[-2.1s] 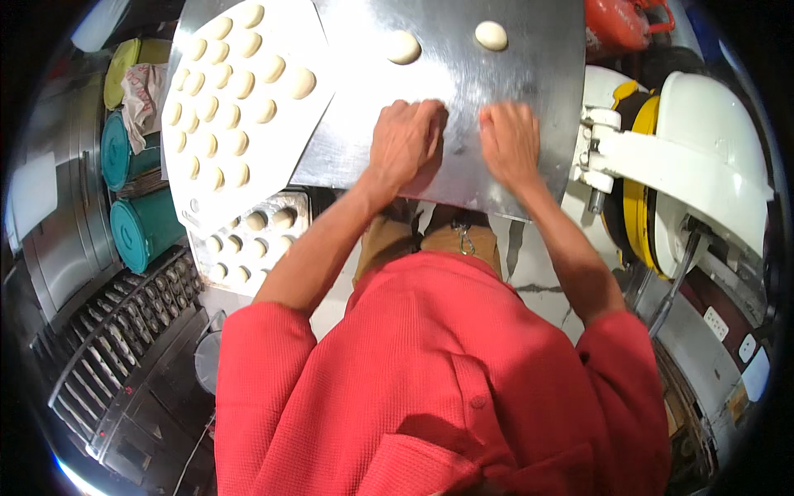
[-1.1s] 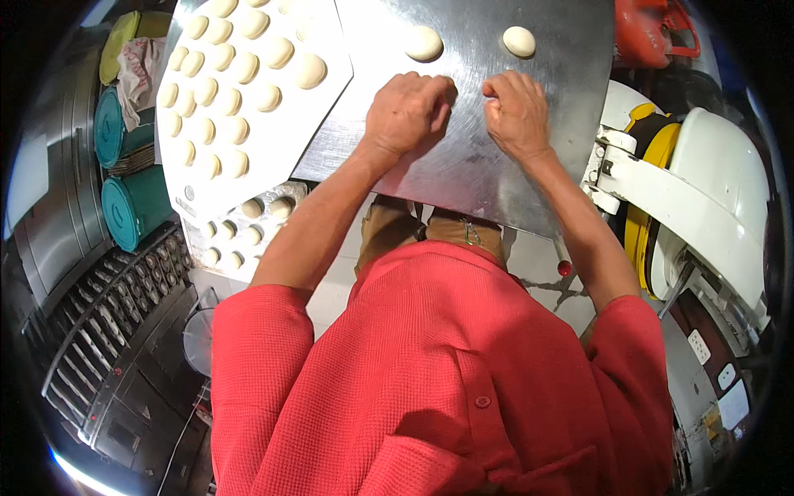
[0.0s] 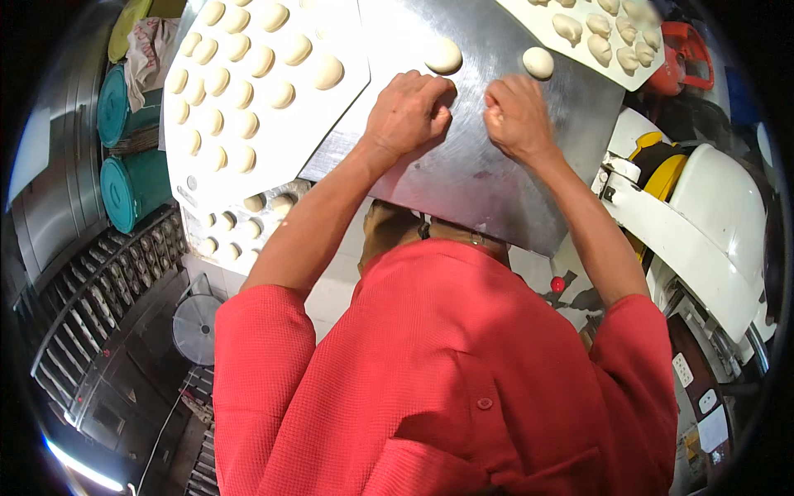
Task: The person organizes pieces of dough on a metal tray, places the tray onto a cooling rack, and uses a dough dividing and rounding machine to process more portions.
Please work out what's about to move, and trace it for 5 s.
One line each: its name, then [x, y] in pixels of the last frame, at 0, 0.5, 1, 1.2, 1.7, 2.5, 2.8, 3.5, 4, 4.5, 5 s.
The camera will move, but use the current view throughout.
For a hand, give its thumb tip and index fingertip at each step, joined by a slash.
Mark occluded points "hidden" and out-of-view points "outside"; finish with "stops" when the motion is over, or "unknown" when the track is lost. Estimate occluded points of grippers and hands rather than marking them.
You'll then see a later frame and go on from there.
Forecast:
round dough ball: [442, 55] [442, 55] [442, 55] [442, 55] [442, 55] [442, 55] [442, 55] [442, 55] [434, 63] [427, 71] hidden
round dough ball: [537, 62] [537, 62] [537, 62] [537, 62] [537, 62] [537, 62] [537, 62] [537, 62] [537, 62] [545, 82] hidden
round dough ball: hidden hidden hidden hidden hidden hidden hidden [394, 147] [394, 147] [394, 147] [379, 129]
left hand: [441, 110]/[453, 90] [422, 109]/[436, 90] [402, 123]/[413, 98] [443, 104]/[450, 81] [415, 112]/[426, 86] [416, 89]/[412, 68] [428, 93]/[408, 54] [421, 46]/[399, 20] [474, 17]/outside [439, 71]/[435, 53] [393, 128]/[367, 103]
right hand: [496, 107]/[495, 100] [505, 127]/[504, 122] [516, 135]/[518, 129] [481, 105]/[484, 99] [492, 116]/[494, 110] [485, 98]/[498, 94] [482, 104]/[491, 92] [536, 32]/[539, 31] [492, 19]/[494, 13] [533, 65]/[529, 56] [524, 129]/[516, 109]

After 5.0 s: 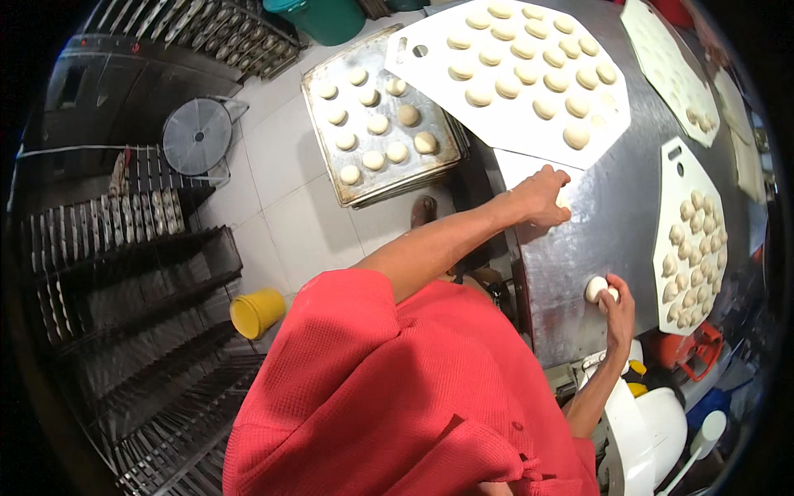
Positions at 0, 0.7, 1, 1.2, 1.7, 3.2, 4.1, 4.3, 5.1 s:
metal baking tray: [378, 120] [378, 120] [378, 120] [378, 120] [378, 120] [395, 115] [172, 210] [129, 242] [82, 295]
round dough ball: [562, 201] [535, 201] [345, 90] [341, 75] [335, 74] [335, 74] [335, 74] [335, 74] hidden
round dough ball: [597, 290] [586, 243] [382, 104] [391, 60] [396, 60] [396, 60] [396, 60] [396, 60] hidden
left hand: [564, 210]/[563, 181] [528, 214]/[532, 207] [351, 93]/[350, 89] [345, 74]/[340, 75] [363, 59]/[361, 54] [353, 169]/[357, 170] [177, 267]/[178, 255] [147, 287]/[147, 278] [92, 325]/[90, 312]
right hand: [603, 292]/[607, 278] [600, 260]/[605, 254] [397, 116]/[408, 108] [401, 63]/[413, 58] [400, 51]/[409, 42] [478, 127]/[485, 134] [232, 143]/[236, 141] [163, 176]/[163, 176] [77, 247]/[78, 251]

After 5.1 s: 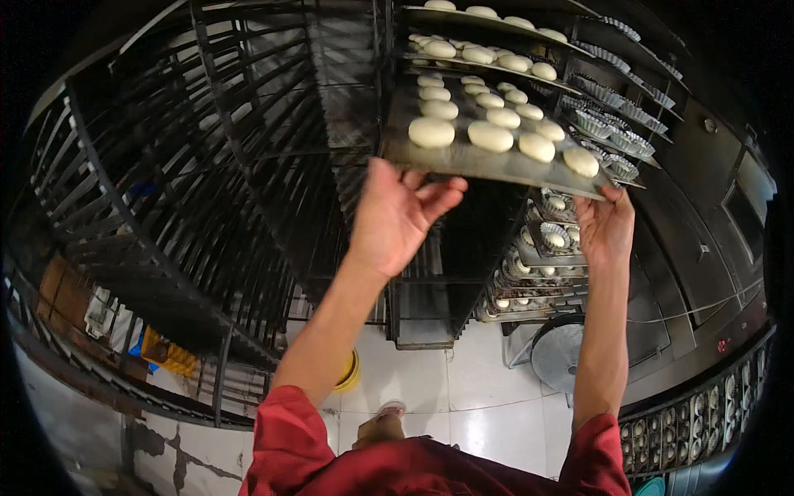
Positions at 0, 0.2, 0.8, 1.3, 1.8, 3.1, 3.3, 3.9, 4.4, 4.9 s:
metal baking tray: [494, 130] [482, 113] [481, 108] hidden hidden hidden hidden hidden hidden hidden
left hand: [376, 155]/[430, 144] [423, 121]/[445, 119] [425, 111]/[427, 101] outside outside unknown
right hand: [609, 181]/[596, 167] [592, 150]/[563, 143] [508, 413]/[504, 406] outside unknown

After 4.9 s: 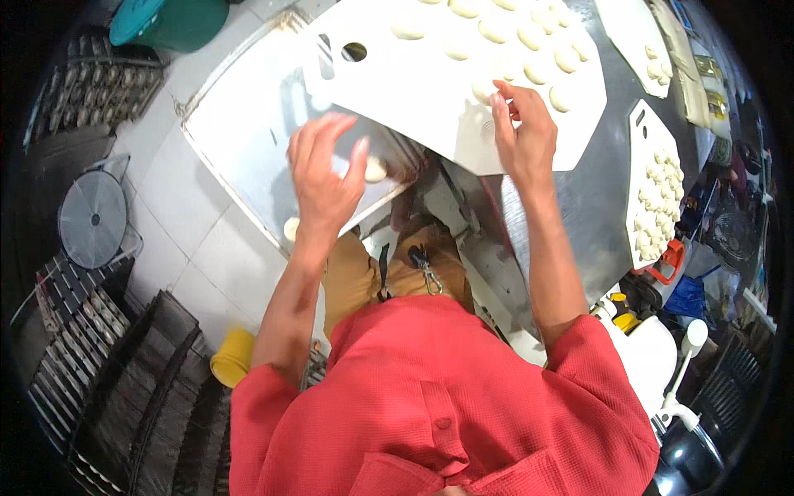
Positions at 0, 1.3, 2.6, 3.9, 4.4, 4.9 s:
round dough ball: hidden [254, 203] [237, 167] stops
round dough ball: hidden hidden hidden [252, 148] [237, 142] [226, 138]
round dough ball: hidden hidden hidden [303, 140] [310, 121] [316, 105]
round dough ball: hidden hidden hidden [321, 135] [282, 112] [244, 105]
left hand: [362, 146]/[351, 122] [278, 194]/[271, 185] [336, 29]/[325, 9] [264, 139]/[254, 139] [238, 143]/[237, 134] [226, 137]/[216, 123]
right hand: [491, 100]/[500, 89] [321, 173]/[326, 154] [507, 74]/[519, 64] [309, 140]/[316, 124] [285, 115]/[287, 99] [248, 115]/[250, 92]

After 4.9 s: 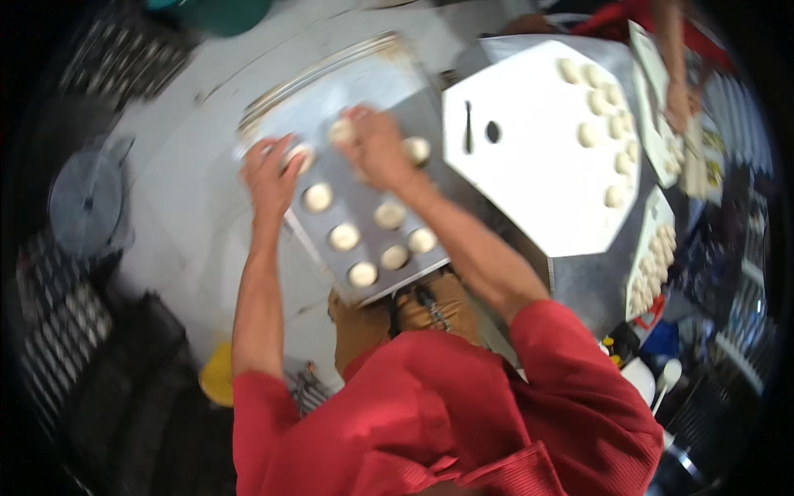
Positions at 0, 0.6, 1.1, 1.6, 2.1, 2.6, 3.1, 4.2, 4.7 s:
metal baking tray: [354, 174] [354, 174] [354, 174] [354, 174] [354, 174] [354, 174] [354, 174] [346, 234] [170, 437]
round dough ball: hidden [596, 103] [602, 88] [287, 133] [286, 130] [278, 131] stops
round dough ball: [569, 71] [567, 69] [475, 69] [363, 91] [266, 130] [334, 97] stops
round dough ball: hidden [619, 129] [608, 120] [393, 162] [392, 116] stops
round dough ball: [589, 134] [577, 135] [511, 145] [419, 166] [424, 117] [383, 76] stops
left hand: [299, 156]/[290, 137] [567, 74]/[556, 49] [592, 102]/[581, 87] [290, 133]/[276, 125] [281, 124]/[266, 109] [338, 102]/[329, 79] [342, 139]/[308, 105] [297, 293]/[307, 284] [201, 467]/[194, 449]
right hand: [340, 143]/[346, 116] [580, 130]/[584, 127] [612, 121]/[611, 125] [400, 169]/[403, 150] [412, 111]/[422, 100] [388, 76]/[394, 55] [380, 114]/[400, 79] [461, 218]/[455, 221] [327, 416]/[259, 380]

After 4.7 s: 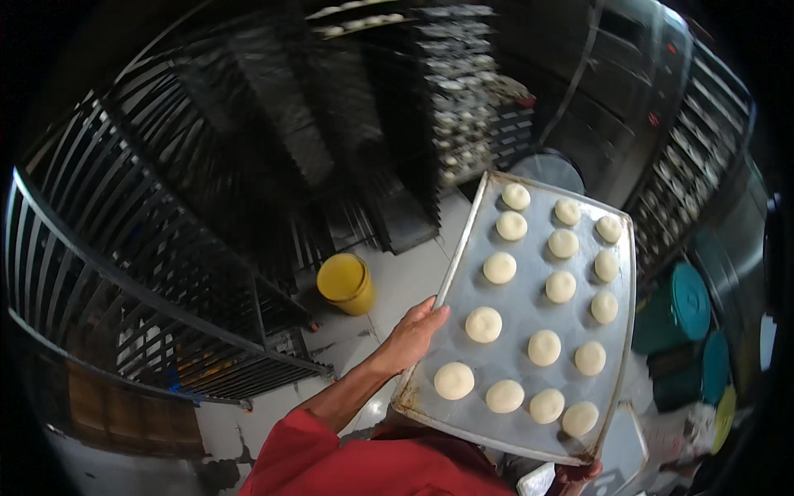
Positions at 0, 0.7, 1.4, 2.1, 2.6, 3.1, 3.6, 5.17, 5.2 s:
metal baking tray: [533, 312] [391, 69] [368, 52] hidden hidden hidden hidden hidden hidden
round dough ball: outside outside outside outside outside outside outside [534, 493] [534, 492]
left hand: [446, 306]/[459, 304] [334, 86]/[342, 85] [331, 83]/[346, 85] [431, 195]/[450, 189] [492, 445]/[462, 477] outside outside [527, 481]/[530, 474] [527, 481]/[530, 473]
right hand: [595, 463]/[594, 421] [486, 78]/[473, 67] [390, 42]/[385, 41] [438, 207]/[420, 201] [447, 447]/[480, 464] outside outside [536, 495]/[542, 490] [536, 494]/[542, 489]

